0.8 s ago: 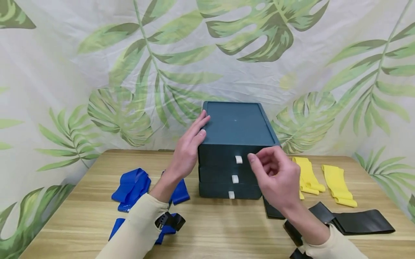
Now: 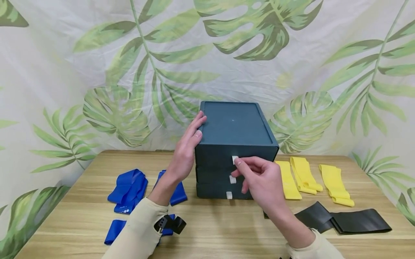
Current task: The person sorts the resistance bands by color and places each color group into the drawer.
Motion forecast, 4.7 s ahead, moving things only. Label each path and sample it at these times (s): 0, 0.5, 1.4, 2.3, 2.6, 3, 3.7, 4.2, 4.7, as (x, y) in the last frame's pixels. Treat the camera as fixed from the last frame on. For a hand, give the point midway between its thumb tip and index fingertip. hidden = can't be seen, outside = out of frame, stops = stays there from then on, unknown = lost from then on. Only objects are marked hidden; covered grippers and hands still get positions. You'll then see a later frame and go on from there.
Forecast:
dark teal top drawer with white pull tab: (236, 155) (236, 155) (238, 163) (240, 173) (240, 177) stops
right hand: (227, 161) (227, 163) (229, 174) (231, 188) (232, 193) (232, 197) (232, 196) (242, 197) (282, 192)

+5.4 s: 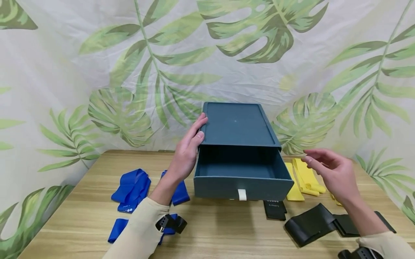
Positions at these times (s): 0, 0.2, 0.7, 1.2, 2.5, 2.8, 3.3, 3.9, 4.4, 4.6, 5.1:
yellow resistance band: (296, 189) (296, 189) (296, 189) (296, 189) (296, 189) (298, 185) (298, 183) (295, 180) (298, 174) (299, 170) (301, 155)
right hand: (295, 156) (290, 153) (284, 153) (279, 155) (276, 164) (278, 163) (278, 162) (281, 160) (287, 157) (289, 155) (293, 143)

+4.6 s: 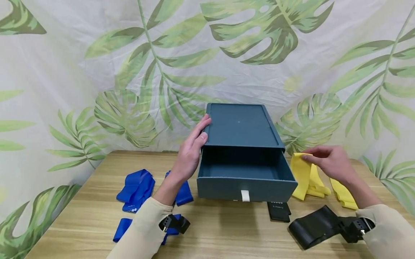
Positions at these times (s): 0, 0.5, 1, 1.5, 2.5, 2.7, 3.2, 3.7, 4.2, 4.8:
yellow resistance band: (301, 176) (303, 165) (305, 153) (306, 143) (302, 121) (288, 126) (245, 133) (223, 147) (228, 160) (244, 169)
right hand: (293, 156) (298, 144) (302, 133) (306, 121) (312, 87) (296, 89) (246, 102) (220, 124) (227, 142) (248, 154)

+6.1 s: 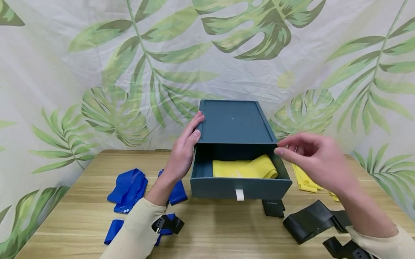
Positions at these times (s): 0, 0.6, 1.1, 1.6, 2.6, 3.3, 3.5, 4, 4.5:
yellow resistance band: (305, 181) (305, 181) (305, 181) (305, 181) (305, 181) (304, 177) (304, 176) (303, 174) (304, 171)
right hand: (269, 150) (296, 133) (297, 141) (294, 150) (289, 155) (291, 156) (292, 154) (293, 151) (296, 145)

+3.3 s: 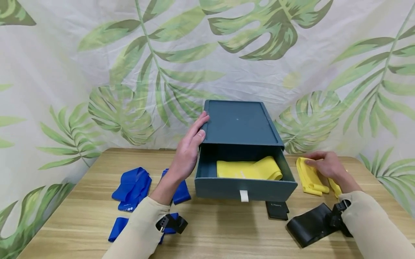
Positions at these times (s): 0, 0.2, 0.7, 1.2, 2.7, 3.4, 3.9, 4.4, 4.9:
yellow resistance band: (311, 176) (311, 175) (310, 172) (309, 166) (318, 128) (277, 123) (236, 140) (221, 147) (226, 157)
right hand: (296, 158) (297, 156) (298, 153) (302, 147) (316, 102) (275, 90) (229, 109) (214, 124) (226, 140)

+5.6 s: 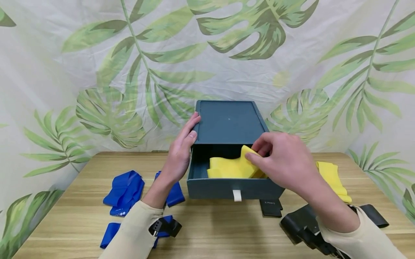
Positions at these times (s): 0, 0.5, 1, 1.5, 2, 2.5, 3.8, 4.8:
right hand: (241, 155) (247, 158) (259, 148) (301, 131) (318, 138) (317, 156) (314, 157) (309, 137)

